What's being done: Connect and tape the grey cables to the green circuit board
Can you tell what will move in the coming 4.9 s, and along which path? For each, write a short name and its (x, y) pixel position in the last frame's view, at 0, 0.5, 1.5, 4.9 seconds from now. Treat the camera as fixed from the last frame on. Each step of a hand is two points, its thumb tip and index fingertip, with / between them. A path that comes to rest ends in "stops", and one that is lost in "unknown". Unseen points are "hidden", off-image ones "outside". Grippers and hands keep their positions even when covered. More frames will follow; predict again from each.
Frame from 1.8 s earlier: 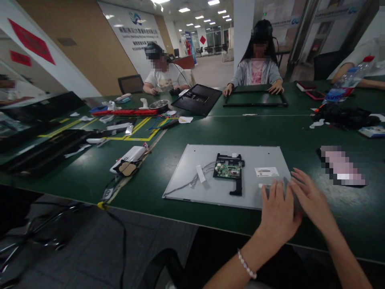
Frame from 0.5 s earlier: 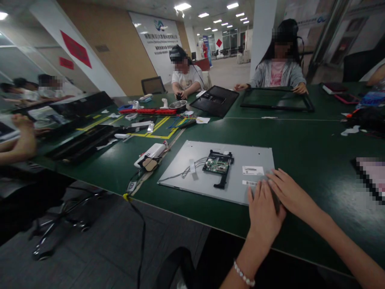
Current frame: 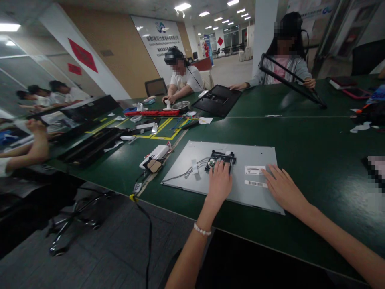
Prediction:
grey metal display panel: (226, 174) (226, 174) (226, 174) (236, 179)
green circuit board in black bracket: (220, 164) (202, 149) stops
left hand: (181, 175)/(180, 165) (163, 157)/(162, 152) (157, 140)/(159, 135) (139, 156)/(139, 156)
right hand: (216, 182)/(211, 172) (216, 181)/(211, 171) (216, 182)/(211, 171) (248, 175)/(247, 166)

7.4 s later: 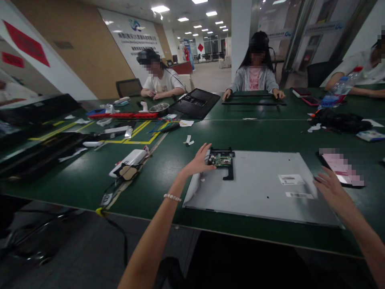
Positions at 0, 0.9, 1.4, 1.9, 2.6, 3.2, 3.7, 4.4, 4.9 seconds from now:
green circuit board in black bracket: (221, 160) (262, 182) (271, 188) (256, 178) (245, 175) (247, 177) (246, 175) (252, 179) (253, 179)
short white tape strip: (191, 144) (191, 144) (191, 144) (191, 144) (191, 144) (188, 144) (211, 151) (257, 163) (257, 163)
left hand: (166, 169)/(163, 148) (196, 186)/(192, 167) (202, 191)/(197, 169) (193, 190)/(194, 165) (139, 149)/(144, 144) (142, 146)/(144, 148) (152, 153)/(153, 155) (202, 164)/(205, 165) (202, 164)/(201, 166)
right hand: (259, 181)/(268, 169) (252, 187)/(258, 170) (250, 188)/(253, 170) (211, 189)/(206, 161) (211, 188)/(208, 163) (211, 187)/(208, 162) (211, 187)/(209, 162) (212, 186)/(211, 160) (212, 185)/(212, 159)

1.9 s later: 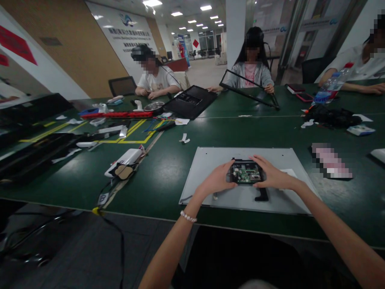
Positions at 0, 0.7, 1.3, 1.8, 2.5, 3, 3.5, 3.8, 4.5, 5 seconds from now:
short white tape strip: (186, 141) (186, 141) (183, 142) (206, 148) (249, 159) (249, 159) (249, 159) (247, 158) stops
left hand: (188, 186)/(188, 162) (134, 148)/(140, 143) (138, 145)/(140, 146) (148, 151)/(149, 153) (196, 161)/(200, 161) (197, 161)/(196, 163) (200, 160)/(199, 162) (196, 159)/(198, 156) (140, 146)/(139, 137) (140, 142)/(141, 141)
right hand: (205, 184)/(200, 158) (205, 183)/(202, 159) (204, 182)/(202, 158) (205, 183)/(203, 159) (205, 182)/(205, 157) (205, 181)/(206, 155) (205, 180)/(206, 154) (206, 179)/(207, 155) (214, 168)/(211, 153) (214, 168)/(210, 153)

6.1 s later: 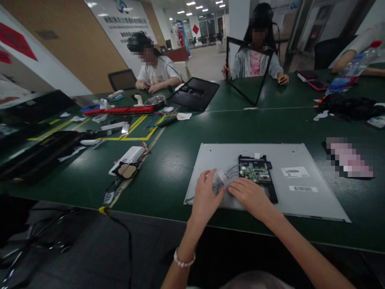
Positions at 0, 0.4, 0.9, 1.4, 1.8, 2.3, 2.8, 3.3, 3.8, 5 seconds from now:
grey metal display panel: (257, 177) (257, 177) (257, 177) (257, 177) (257, 177) (255, 176) (235, 175) (220, 171) (207, 167) (191, 161)
green circuit board in black bracket: (254, 171) (254, 171) (254, 171) (254, 171) (254, 171) (254, 171) (254, 171) (254, 171) (254, 171) (190, 154)
long white tape strip: (223, 177) (221, 178) (220, 172) (223, 177) (230, 181) (163, 157) stops
left hand: (172, 186)/(170, 170) (168, 184)/(166, 171) (171, 188)/(180, 181) (177, 186)/(179, 179) (181, 184)/(183, 175) (276, 220)/(271, 197) (273, 220)/(261, 193) (242, 207)/(239, 185) (222, 201)/(220, 182) (155, 166)/(151, 156)
right hand: (185, 191)/(180, 192) (184, 189)/(178, 188) (184, 189)/(177, 188) (189, 202)/(183, 196) (277, 180)/(272, 170) (280, 176)/(276, 169) (258, 176)/(256, 168) (228, 179)/(225, 170) (205, 183)/(201, 174) (186, 174)/(181, 165)

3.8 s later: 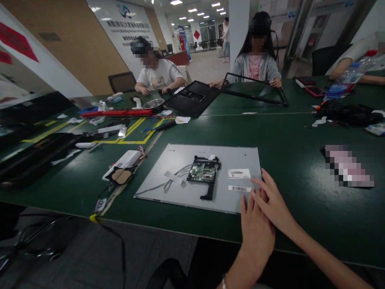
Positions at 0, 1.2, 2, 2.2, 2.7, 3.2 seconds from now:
grey metal display panel: (206, 174) (190, 168) stops
green circuit board in black bracket: (203, 171) (189, 161) (179, 148) stops
left hand: (222, 212)/(220, 191) (153, 173)/(149, 162) (141, 155)/(139, 152) (140, 155)/(138, 151) (138, 146)/(140, 141) unknown
right hand: (204, 192)/(200, 182) (184, 182)/(179, 172) stops

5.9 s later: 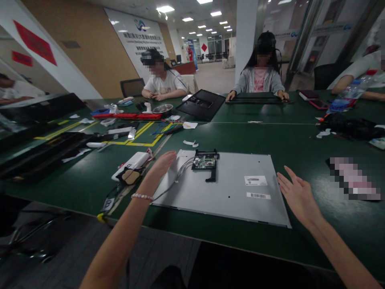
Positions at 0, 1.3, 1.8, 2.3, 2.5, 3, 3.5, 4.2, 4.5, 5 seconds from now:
grey metal display panel: (224, 184) (253, 188) (262, 188) stops
green circuit board in black bracket: (205, 162) (205, 162) (205, 162) (205, 162) (205, 162) (205, 162) (244, 167) (267, 181) (269, 185) (261, 183)
left hand: (131, 155)/(132, 153) (149, 164)/(147, 159) (159, 165)/(153, 157) (159, 164)/(154, 157) (161, 165)/(155, 158) (179, 174)/(173, 152) (190, 175)/(189, 149) (204, 189)/(203, 157) (203, 195)/(206, 161) (155, 148)/(149, 137)
right hand: (244, 178)/(234, 167) (273, 187)/(271, 176) (278, 182)/(275, 170) unknown

